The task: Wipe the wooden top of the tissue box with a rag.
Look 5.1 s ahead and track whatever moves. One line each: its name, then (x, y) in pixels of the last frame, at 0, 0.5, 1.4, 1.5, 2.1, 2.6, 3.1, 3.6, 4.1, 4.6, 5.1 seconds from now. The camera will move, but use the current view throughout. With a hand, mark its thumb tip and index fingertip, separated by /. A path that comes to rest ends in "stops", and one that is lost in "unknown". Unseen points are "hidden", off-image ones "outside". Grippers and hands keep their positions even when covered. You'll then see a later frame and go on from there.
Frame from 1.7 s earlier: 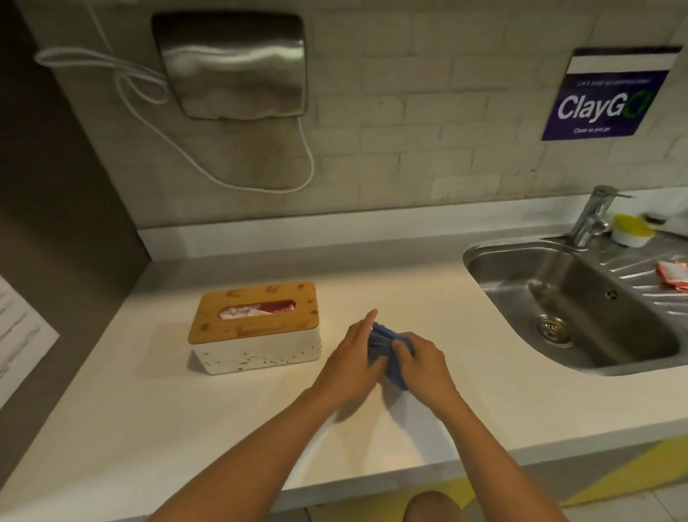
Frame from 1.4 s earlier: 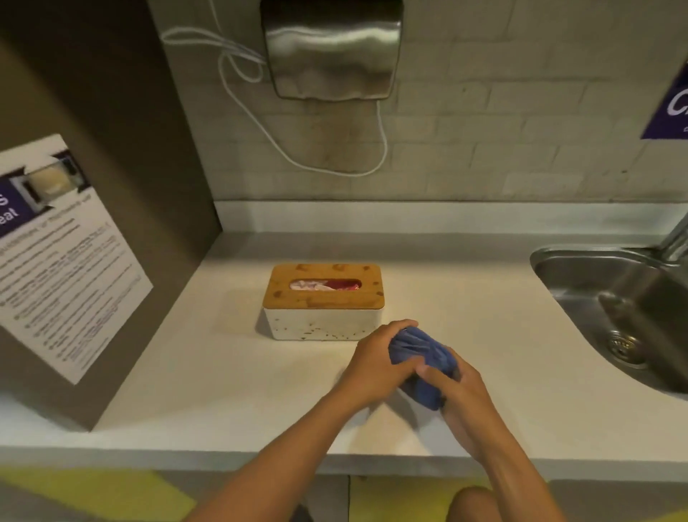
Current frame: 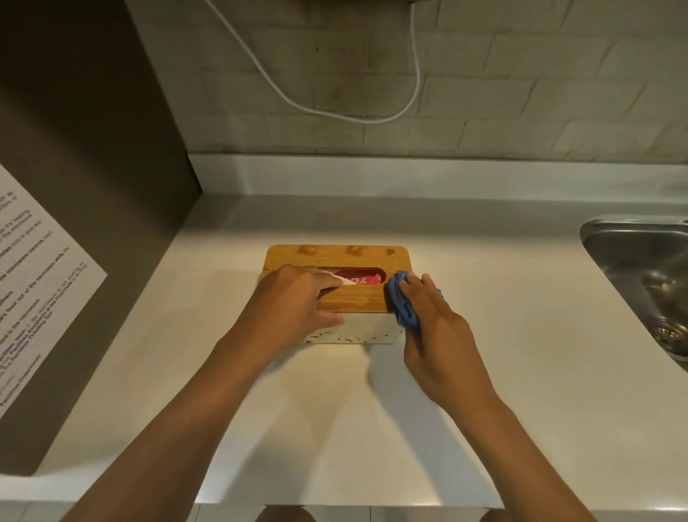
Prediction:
blue rag: (404, 300) (410, 293) (407, 306) (404, 310) (395, 308) (393, 308) (387, 314) (410, 307) (406, 312) (409, 304) (393, 301)
left hand: (349, 313)/(347, 270) (348, 318)/(344, 273) (349, 320)/(343, 273) (349, 320)/(342, 272) (354, 319)/(348, 271) (298, 341)/(276, 247) (298, 338)/(276, 253) (307, 337)/(285, 248) (311, 336)/(288, 252) (313, 336)/(286, 253) (314, 335)/(281, 253)
right hand: (408, 326)/(406, 279) (401, 325)/(386, 306) (396, 338)/(381, 305) (400, 352)/(382, 312) (383, 353)/(369, 309) (373, 344)/(359, 322) (384, 342)/(362, 334) (398, 331)/(386, 329) (399, 334)/(379, 312) (393, 328)/(381, 312) (376, 327)/(358, 317)

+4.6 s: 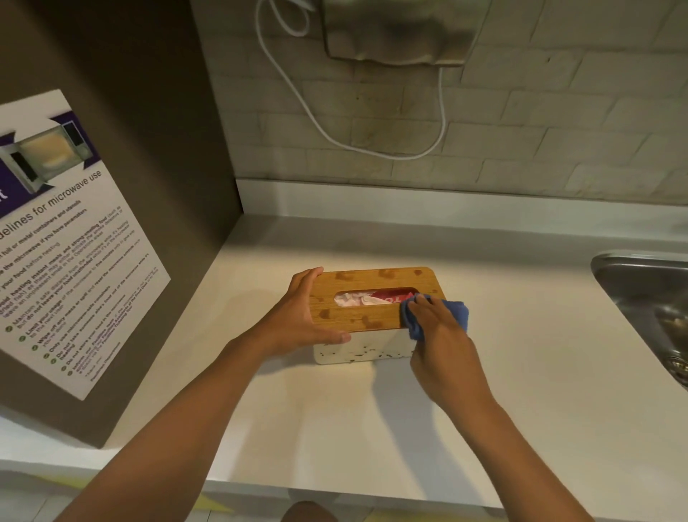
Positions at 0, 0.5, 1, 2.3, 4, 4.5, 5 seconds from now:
white tissue box with wooden lid: (376, 314) (375, 314) (381, 312) (381, 311) (395, 311) stops
blue rag: (435, 316) (421, 313) (391, 317) (399, 320) (381, 334) (368, 336) (352, 338)
left hand: (349, 341)/(325, 268) (351, 339)/(321, 268) (354, 339)/(320, 269) (375, 337)/(317, 280) (358, 333)/(328, 297) (350, 331)/(323, 296) (372, 351)/(336, 303)
right hand: (420, 337)/(411, 322) (406, 335)/(390, 325) (380, 342)/(364, 323) (390, 355)/(369, 340) (356, 367)/(347, 365) unknown

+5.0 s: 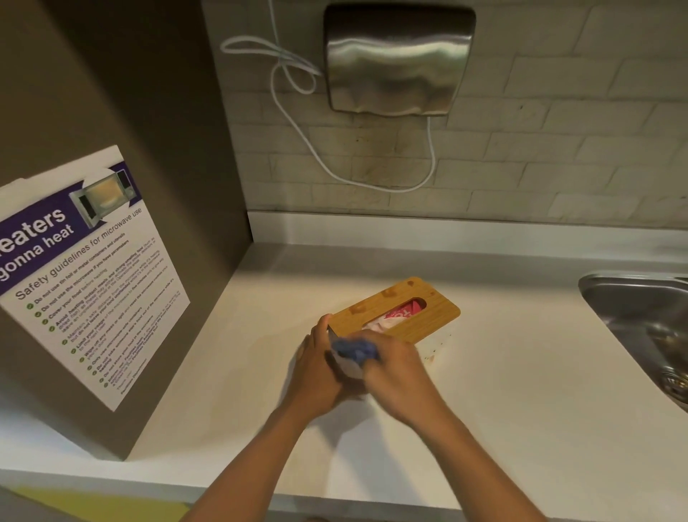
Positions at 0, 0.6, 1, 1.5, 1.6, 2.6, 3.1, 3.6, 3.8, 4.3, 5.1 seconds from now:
white tissue box with wooden lid: (396, 327) (394, 325) (372, 346) (366, 350) (366, 350) (365, 350) (369, 349) stops
blue rag: (356, 350) (459, 350) (479, 329) (429, 328) (426, 322) (419, 315) (410, 315) (395, 313) (415, 311) (388, 311) (350, 311)
left hand: (375, 365)/(340, 322) (409, 354)/(397, 314) (344, 358)/(355, 344) (399, 358)/(389, 330) (398, 365)/(390, 337) (395, 378)/(385, 356) (376, 349)/(366, 320) (330, 345)/(299, 311) (331, 350)/(307, 311) (329, 350)/(309, 313) (330, 345)/(294, 317)
right hand: (364, 358)/(337, 345) (474, 346)/(466, 320) (479, 342)/(480, 313) (424, 338)/(414, 327) (422, 336)/(410, 323) (412, 329)/(400, 315) (395, 319)/(407, 332) (381, 326)/(372, 324) (400, 321)/(393, 322) (359, 324)/(358, 320) (334, 330)/(330, 330)

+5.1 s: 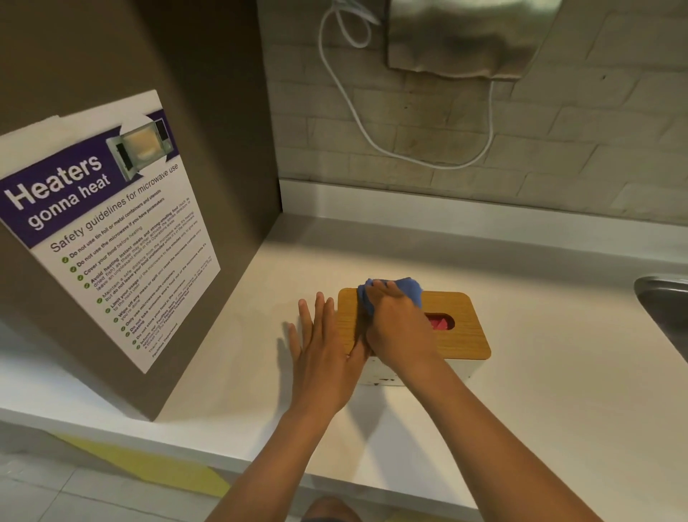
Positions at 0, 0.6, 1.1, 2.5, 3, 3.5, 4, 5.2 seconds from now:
blue rag: (391, 294) (388, 290) (375, 289) (374, 321) (391, 344) (477, 337) (472, 322) (470, 326)
left hand: (369, 328)/(329, 294) (368, 330)/(328, 296) (366, 332)/(327, 296) (361, 363)/(321, 289) (376, 372)/(350, 301) (369, 371)/(354, 302) (372, 334)/(352, 298) (379, 347)/(361, 310)
right hand: (372, 312)/(368, 312) (381, 299)/(370, 297) (368, 306)/(355, 298) (365, 340)/(345, 333) (384, 365)/(373, 350) (499, 348)/(467, 339) (481, 327)/(460, 325) (488, 338)/(470, 328)

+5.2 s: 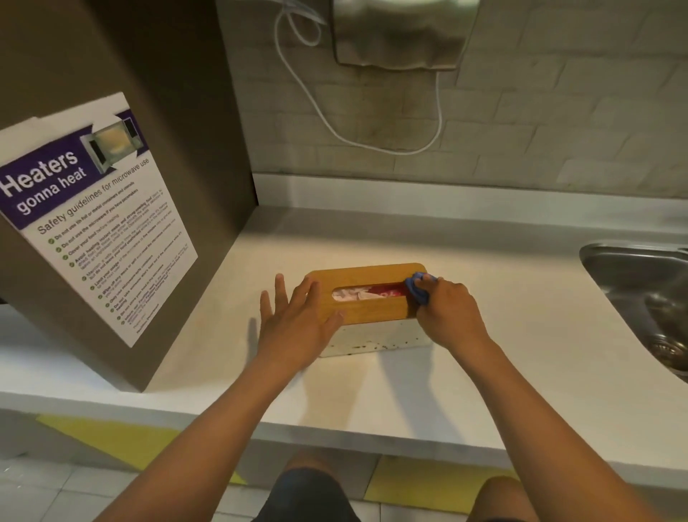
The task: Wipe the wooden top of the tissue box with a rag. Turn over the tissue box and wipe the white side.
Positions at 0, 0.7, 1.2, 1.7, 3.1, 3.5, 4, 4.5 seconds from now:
white tissue box with wooden lid: (370, 308) (376, 310) (376, 314) (375, 306) (401, 318) stops
blue rag: (418, 287) (437, 298) (430, 282) (439, 270) (487, 304) (475, 333) (456, 342) (459, 344)
left hand: (340, 311)/(325, 282) (368, 332)/(350, 317) (376, 298)/(382, 285) (379, 284)/(378, 270) (369, 354)/(372, 281) (377, 356)/(374, 279) (377, 355)/(375, 277) (369, 352)/(377, 277)
right hand: (433, 296)/(419, 289) (449, 307)/(430, 285) (443, 292)/(416, 270) (409, 338)/(404, 271) (479, 302)/(477, 295) (476, 361)/(481, 314) (460, 378)/(467, 325) (465, 384)/(453, 330)

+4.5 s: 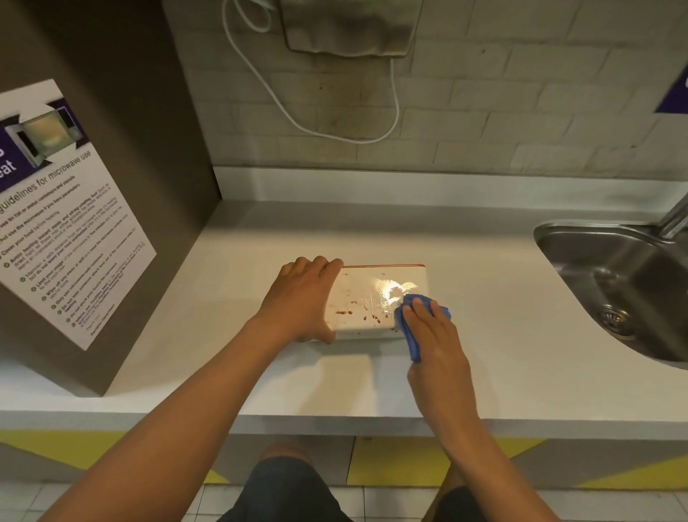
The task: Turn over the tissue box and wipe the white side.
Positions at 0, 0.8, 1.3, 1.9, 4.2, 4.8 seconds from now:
blue rag: (418, 322) (411, 318) (412, 319) (421, 306) (382, 297) (382, 289)
left hand: (334, 336)/(339, 263) (338, 335)/(339, 264) (337, 337)/(339, 266) (340, 337)/(340, 266) (347, 339)/(343, 275) (347, 345)/(336, 265)
right hand: (426, 359)/(412, 309) (402, 359)/(390, 315) (409, 355)/(396, 314) (406, 322)/(403, 295) (370, 316)/(359, 281) (365, 310)/(358, 287)

